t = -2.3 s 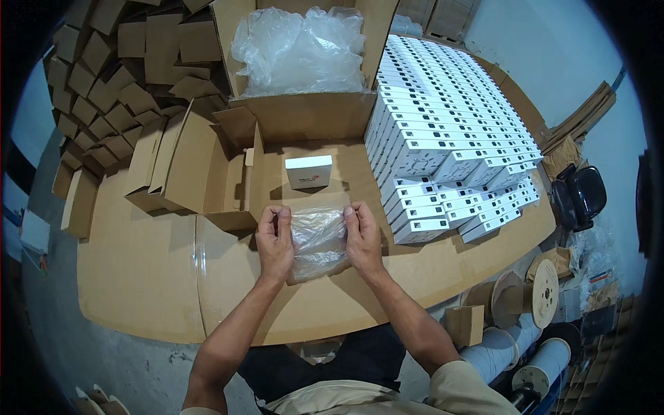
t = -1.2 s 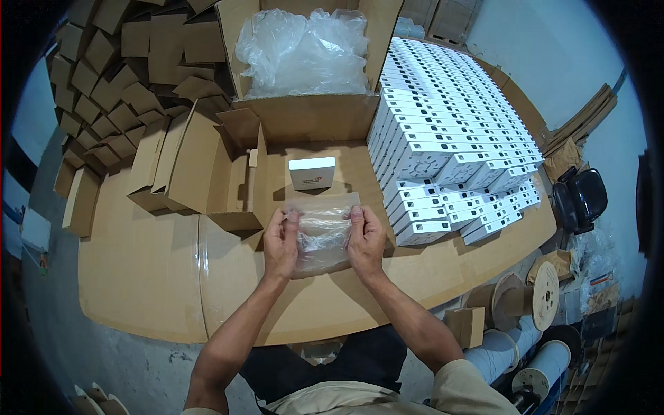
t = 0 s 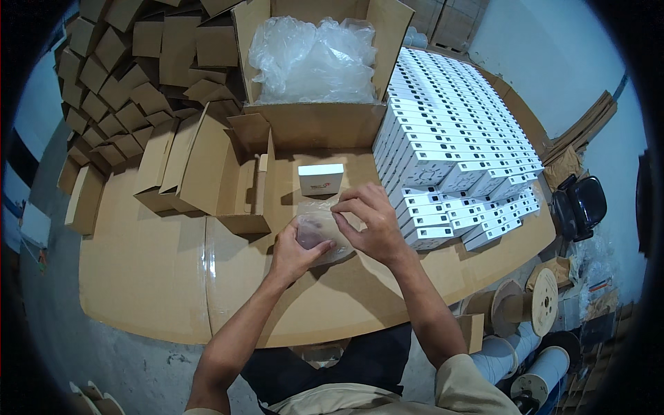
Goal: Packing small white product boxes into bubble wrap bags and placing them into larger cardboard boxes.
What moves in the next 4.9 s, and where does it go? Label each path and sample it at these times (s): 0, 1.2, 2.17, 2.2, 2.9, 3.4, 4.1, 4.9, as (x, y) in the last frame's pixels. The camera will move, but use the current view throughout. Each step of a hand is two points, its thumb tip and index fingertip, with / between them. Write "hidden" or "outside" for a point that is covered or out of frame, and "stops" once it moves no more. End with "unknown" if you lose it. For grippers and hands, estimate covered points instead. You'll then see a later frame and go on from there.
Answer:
small white box with logo: (321, 179) (321, 179) (325, 172) (325, 171) (329, 175) (326, 201) (324, 196) (324, 217)
clear plastic bag: (324, 232) (331, 230) (323, 227) (323, 227) (318, 227) (319, 233) (324, 218) (322, 208)
left hand: (334, 244)/(319, 224) (337, 254)/(324, 224) (330, 242)/(317, 222) (329, 242)/(316, 222) (328, 244)/(312, 216) (330, 243)/(313, 219) (312, 203)/(309, 198) (307, 199)/(306, 194)
right hand: (341, 215)/(341, 207) (354, 175)/(346, 169) (342, 182)/(349, 166) (344, 181)/(352, 166) (354, 182)/(361, 178) (350, 190)/(355, 184) (336, 198)/(332, 196) (341, 190)/(331, 190)

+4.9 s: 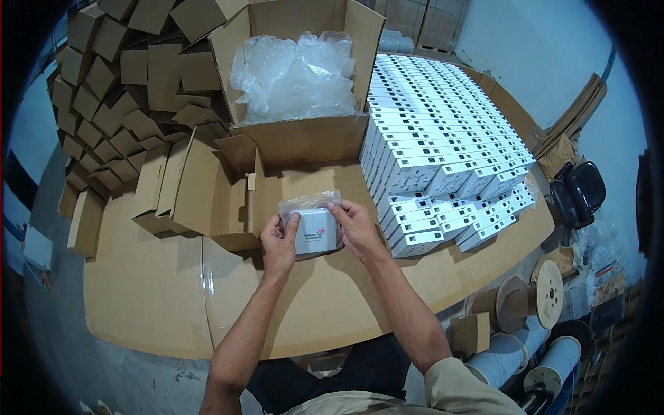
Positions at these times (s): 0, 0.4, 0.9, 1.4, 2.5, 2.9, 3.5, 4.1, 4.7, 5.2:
small white box with logo: (314, 230) (316, 227) (314, 224) (318, 229) (319, 228) (325, 228) (313, 227) (309, 198) (241, 144) (239, 149)
clear plastic bag: (312, 222) (315, 222) (314, 220) (316, 226) (315, 227) (323, 228) (312, 227) (305, 197) (239, 144) (236, 147)
left hand: (297, 214)/(296, 209) (288, 212)/(300, 209) (306, 217)/(302, 207) (305, 221)/(304, 220) (299, 215)/(286, 213) (314, 228)/(313, 215) (313, 226)/(304, 212) (313, 276)/(290, 243) (315, 300)/(295, 271) (316, 298)/(296, 270)
right hand: (329, 203)/(319, 203) (336, 203)/(322, 204) (326, 219)/(322, 203) (328, 218)/(326, 217) (326, 219)/(323, 216) (326, 218)/(323, 215) (331, 222)/(323, 208) (333, 202)/(329, 188) (267, 146)/(263, 135) (257, 146)/(249, 138)

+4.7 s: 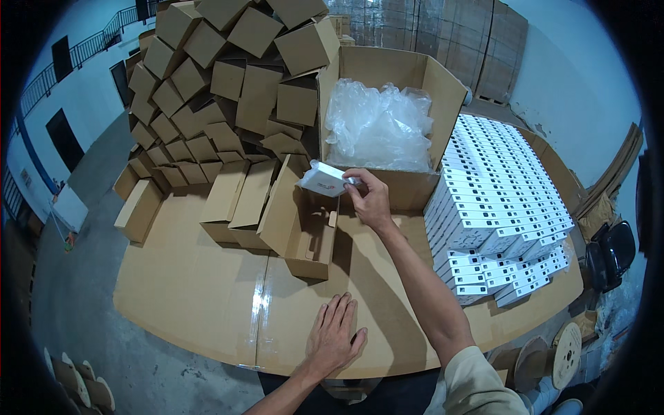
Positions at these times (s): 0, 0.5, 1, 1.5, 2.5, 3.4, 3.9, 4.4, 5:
small white box with logo: (327, 179) (321, 183) (322, 184) (316, 195) (324, 193) stops
clear plastic bag: (324, 178) (318, 181) (319, 182) (315, 193) (324, 191) stops
small white box with logo: hidden hidden hidden hidden hidden (540, 285) (532, 302) (497, 320) (396, 264)
left hand: (364, 331)/(353, 302) (365, 330)/(354, 301) (366, 329)/(354, 301) (364, 329)/(353, 300) (367, 299)/(360, 270) (361, 258)/(363, 239) (360, 259)/(361, 239) (368, 269)/(367, 248) (365, 247)/(366, 249)
right hand: (349, 186)/(347, 175) (338, 183)/(333, 175) (335, 186)/(330, 180) (330, 197)/(327, 187) (424, 272)/(436, 242) (533, 298)/(540, 280) (532, 312)/(535, 298) (501, 328)/(503, 314) (406, 274)/(405, 259)

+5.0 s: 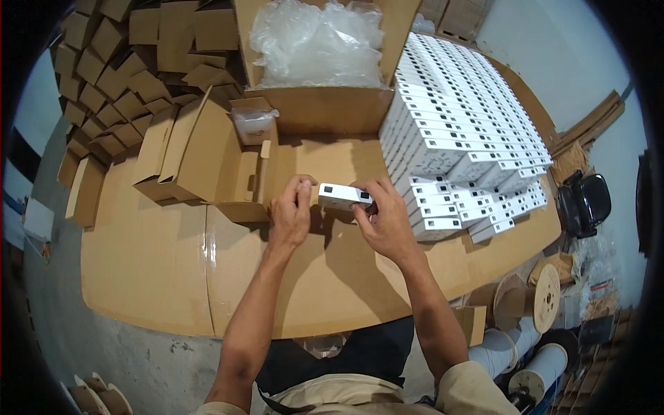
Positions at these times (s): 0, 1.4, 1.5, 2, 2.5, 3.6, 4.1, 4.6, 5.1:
small white box with logo: (344, 198) (328, 175) stops
clear plastic bag: hidden hidden hidden hidden hidden (321, 95) (330, 212) (317, 206) (313, 223)
left hand: (308, 181)/(310, 183) (309, 192)/(305, 170) (308, 193)/(304, 169) (310, 114)/(308, 96) (287, 16)/outside (288, 128)/(285, 124) (315, 217)/(310, 205) (298, 208)/(307, 204) (283, 205)/(294, 209)
right hand: (360, 209)/(357, 192) (345, 191)/(352, 169) (345, 192)/(353, 169) (354, 200)/(361, 175) (354, 202)/(359, 179) (362, 197)/(362, 182) (344, 221)/(345, 205) (329, 222)/(324, 215) (342, 246)/(350, 239)

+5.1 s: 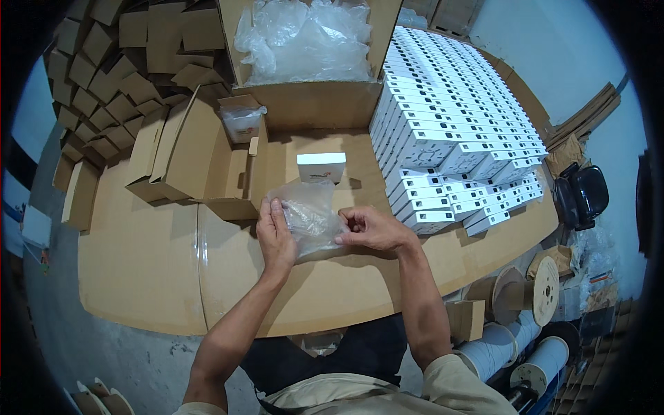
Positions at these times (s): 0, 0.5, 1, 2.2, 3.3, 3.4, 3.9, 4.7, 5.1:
clear plastic bag: (306, 218) (320, 216) (323, 228) (319, 220) (319, 222) (321, 220) (319, 210) (317, 219) (321, 225)
left hand: (276, 200)/(287, 205) (283, 199)/(292, 210) (296, 200)/(298, 210) (292, 197)/(296, 202) (284, 198)/(295, 204) (284, 197)/(295, 202) (298, 200)/(302, 202) (280, 194)/(295, 207) (284, 197)/(297, 206)
right hand: (336, 240)/(344, 233) (354, 200)/(350, 201) (349, 198)/(348, 219) (333, 197)/(331, 203) (336, 194)/(338, 204) (333, 197)/(340, 206) (342, 192)/(340, 204) (345, 191)/(341, 205) (346, 187)/(336, 194)

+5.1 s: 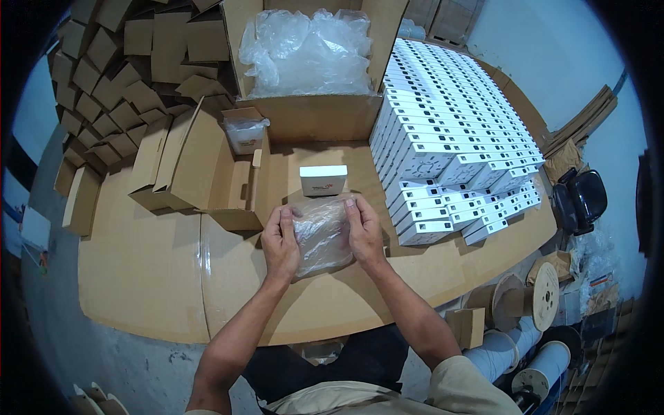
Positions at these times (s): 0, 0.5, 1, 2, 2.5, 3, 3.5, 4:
clear plastic bag: (321, 236) (324, 225) (321, 223) (320, 226) (321, 227) (321, 228) (318, 219) (315, 217)
left hand: (285, 208)/(297, 217) (326, 232)/(315, 217) (326, 232)/(314, 215) (326, 232)/(313, 217) (329, 235)/(314, 217) (335, 246)/(314, 216) (328, 241)/(307, 215) (326, 239)/(307, 214)
right hand: (345, 199)/(335, 206) (342, 204)/(338, 204) (341, 198)/(340, 182) (333, 217)/(335, 205) (329, 213)/(326, 208) (315, 208)/(318, 212) (361, 162)/(344, 156) (343, 185)/(338, 164)

